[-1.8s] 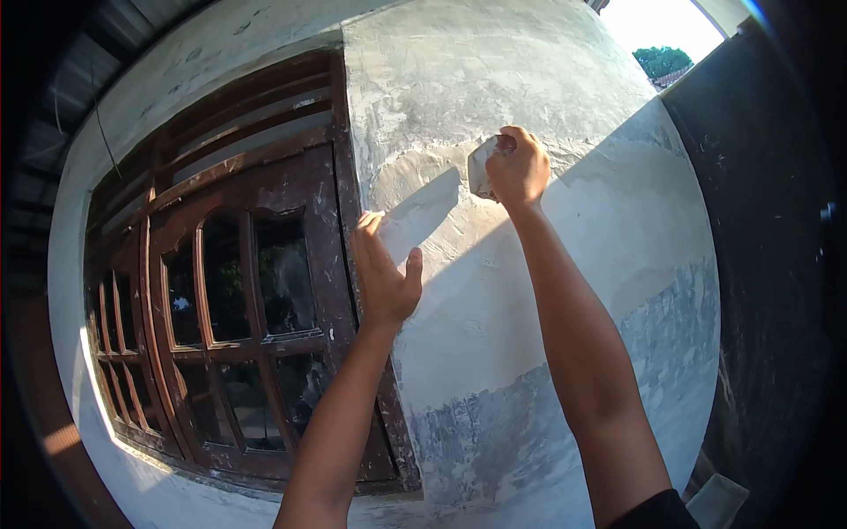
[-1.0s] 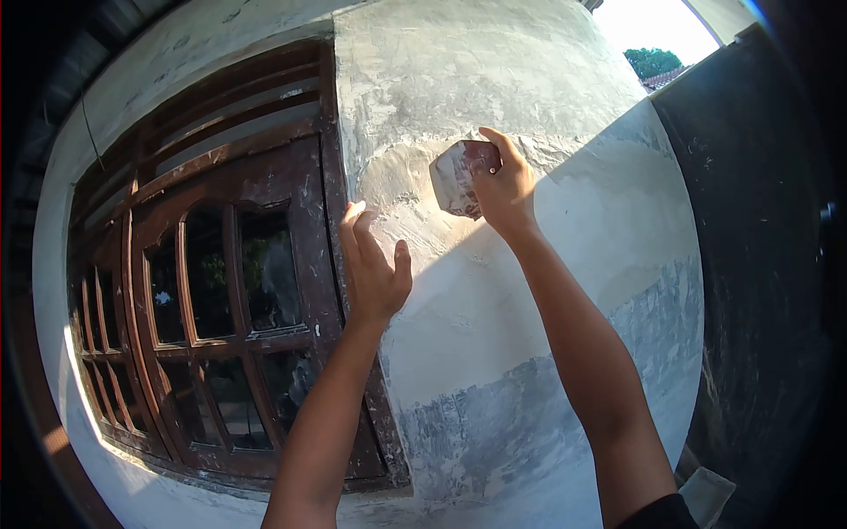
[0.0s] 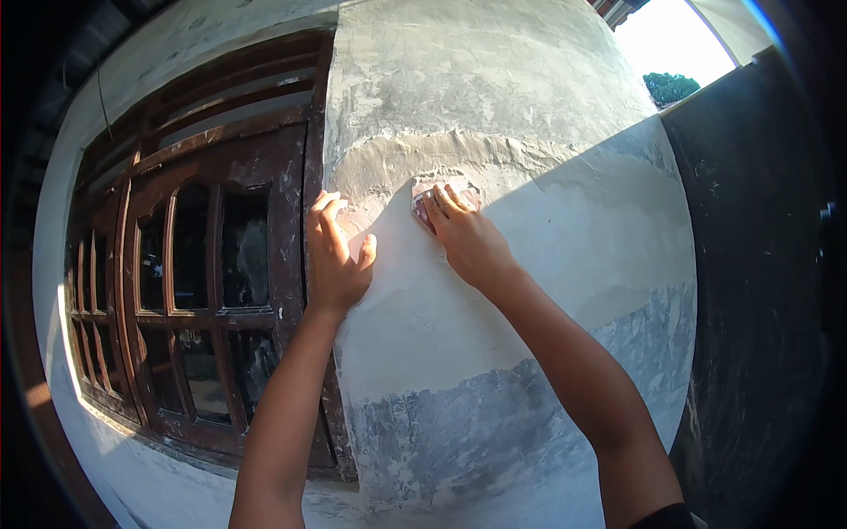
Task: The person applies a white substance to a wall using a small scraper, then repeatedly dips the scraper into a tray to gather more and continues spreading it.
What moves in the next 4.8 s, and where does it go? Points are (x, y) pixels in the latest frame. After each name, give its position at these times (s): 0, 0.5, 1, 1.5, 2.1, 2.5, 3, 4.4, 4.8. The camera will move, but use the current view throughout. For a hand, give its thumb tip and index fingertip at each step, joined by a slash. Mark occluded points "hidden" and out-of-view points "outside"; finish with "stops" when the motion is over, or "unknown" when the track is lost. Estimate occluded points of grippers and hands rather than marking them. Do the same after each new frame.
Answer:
small red plaster-covered scraper: (437, 201) (441, 187) (453, 206) (442, 172) (438, 166) (519, 187) (623, 268) (705, 477) (683, 509)
left hand: (368, 236)/(341, 197) (364, 237)/(339, 199) (369, 236)/(346, 199) (373, 232)/(348, 194) (374, 234)/(351, 196) (381, 236)/(366, 202) (584, 307)/(580, 272) (686, 479)/(686, 466) (663, 512)/(665, 501)
right hand: (446, 232)/(431, 197) (443, 226)/(431, 186) (467, 233)/(449, 202) (464, 155)/(463, 131) (471, 158)/(472, 127) (545, 185)/(548, 153) (651, 266)/(644, 223) (714, 478)/(723, 459) (692, 510)/(698, 497)

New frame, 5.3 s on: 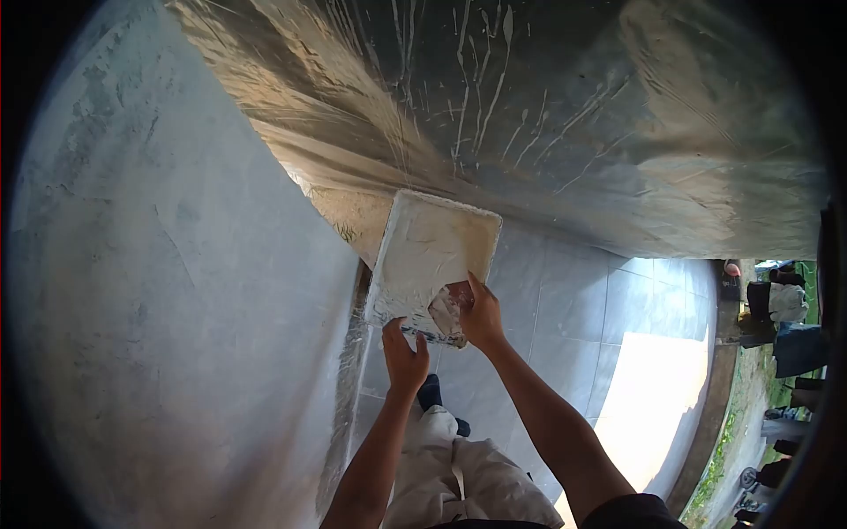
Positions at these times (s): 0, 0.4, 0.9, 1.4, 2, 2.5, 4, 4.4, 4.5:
small red plaster-covered scraper: (450, 311) (463, 296) (442, 282) (433, 284) (428, 279) (422, 289) (415, 316) (433, 306) (432, 312)
left hand: (419, 337)/(403, 319) (420, 345)/(398, 341) (416, 335)/(414, 340) (417, 337)/(420, 339) (409, 337)/(412, 339) stops
right hand: (465, 302)/(471, 268) (475, 294)/(476, 263) (453, 284)/(447, 259) (447, 283)/(435, 260) (442, 283)/(432, 258) (436, 290)/(421, 270) (428, 313)/(410, 296) (445, 307)/(435, 286) (444, 316)/(433, 293)

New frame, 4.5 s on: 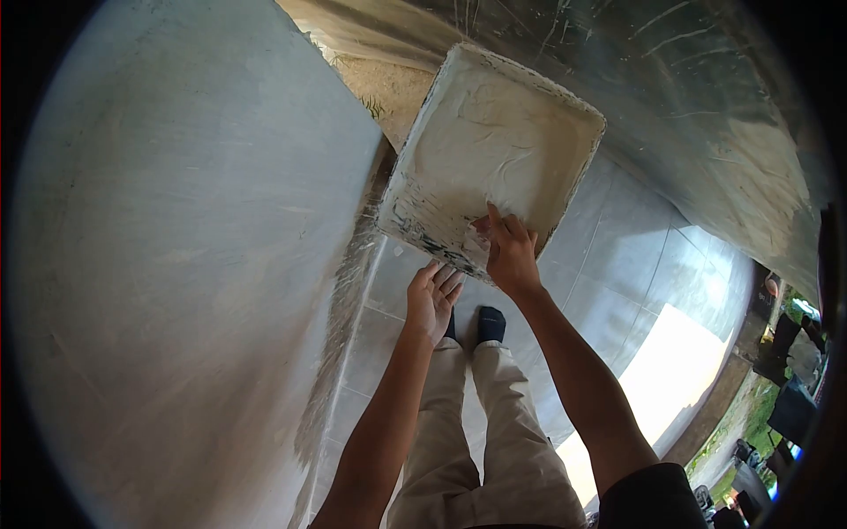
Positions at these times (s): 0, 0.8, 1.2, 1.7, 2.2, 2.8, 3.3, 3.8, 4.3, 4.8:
small red plaster-covered scraper: (482, 231) (489, 205) (456, 169) (448, 177) (439, 216) (447, 231) (473, 227) hidden hidden hidden
right hand: (498, 241)/(489, 204) (501, 212)/(494, 175) (476, 174)/(457, 141) (469, 179)/(452, 149) (461, 217)/(439, 189) (466, 230)/(444, 205) (489, 221)/(487, 176) unknown

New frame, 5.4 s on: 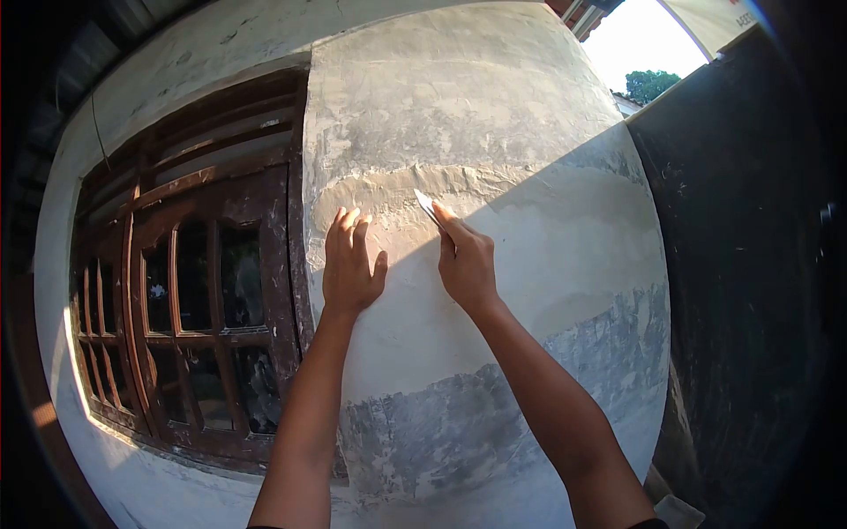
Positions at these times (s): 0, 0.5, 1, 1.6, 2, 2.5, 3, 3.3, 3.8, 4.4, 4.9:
small red plaster-covered scraper: (429, 208) (416, 203) (437, 224) (437, 190) (406, 199) (442, 183) (394, 204) (391, 211) (399, 194) (458, 182) (415, 192)
right hand: (445, 237)/(438, 211) (420, 233)/(417, 202) (447, 240)/(451, 197) (455, 181)/(458, 156) (430, 180)/(431, 156) (449, 174)/(454, 147) (415, 191)/(419, 165) (414, 198)/(418, 170) (416, 182)/(420, 160) (460, 174)/(467, 151) (439, 183)/(441, 154)

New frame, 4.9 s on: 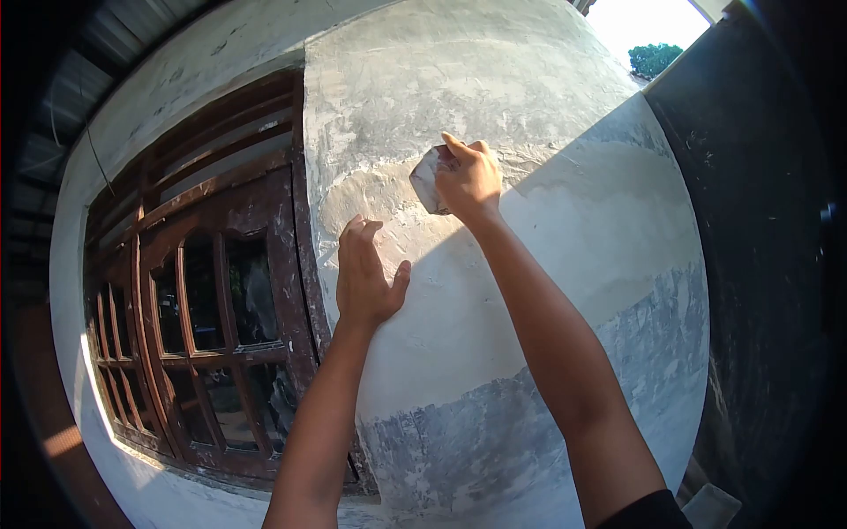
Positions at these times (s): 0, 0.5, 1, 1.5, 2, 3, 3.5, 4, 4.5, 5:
small red plaster-covered scraper: (431, 180) (426, 185) (560, 198) (674, 272) (764, 316) (728, 484) (699, 527) (698, 521) (692, 523) outside
left hand: (404, 264)/(377, 224) (407, 266)/(387, 225) (416, 259)/(404, 225) (625, 287)/(621, 256) (739, 314)/(735, 291) (707, 481)/(711, 467) outside outside stops
right hand: (457, 168)/(456, 136) (452, 171)/(452, 140) (577, 190)/(584, 158) (691, 265)/(688, 237) (776, 312)/(775, 291) (736, 482)/(743, 469) (706, 526)/(713, 517) (703, 524)/(704, 514) (696, 526)/(696, 516) outside/(691, 525)

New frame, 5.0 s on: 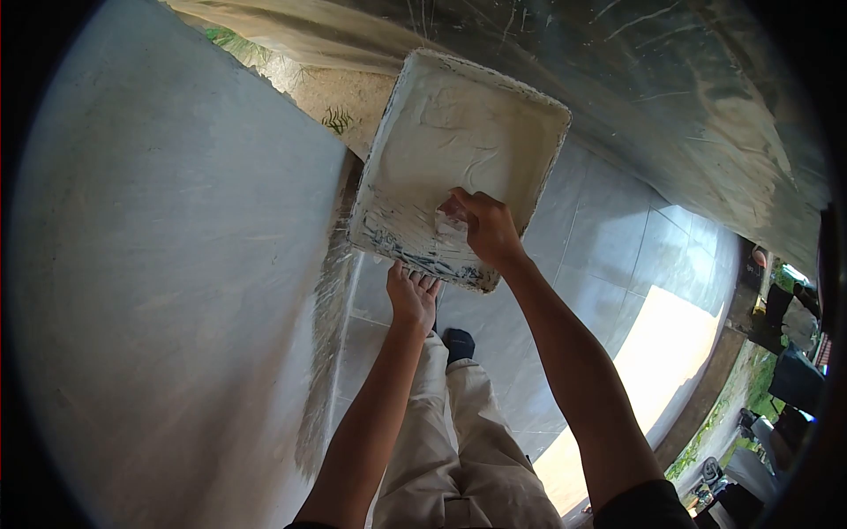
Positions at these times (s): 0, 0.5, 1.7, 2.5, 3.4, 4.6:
small red plaster-covered scraper: (451, 216) (511, 218) (492, 206) (481, 206) (456, 188) (448, 248)
left hand: (395, 257)/(403, 267) (404, 263)/(414, 269) (405, 257)/(417, 261) (416, 262)/(426, 269) (413, 258)/(430, 262) (405, 256)/(435, 252)
right hand: (473, 212)/(454, 189) (529, 225)/(532, 202) (508, 207)/(504, 194) (500, 208)/(486, 190) (473, 192)/(457, 174) (462, 238)/(446, 215)

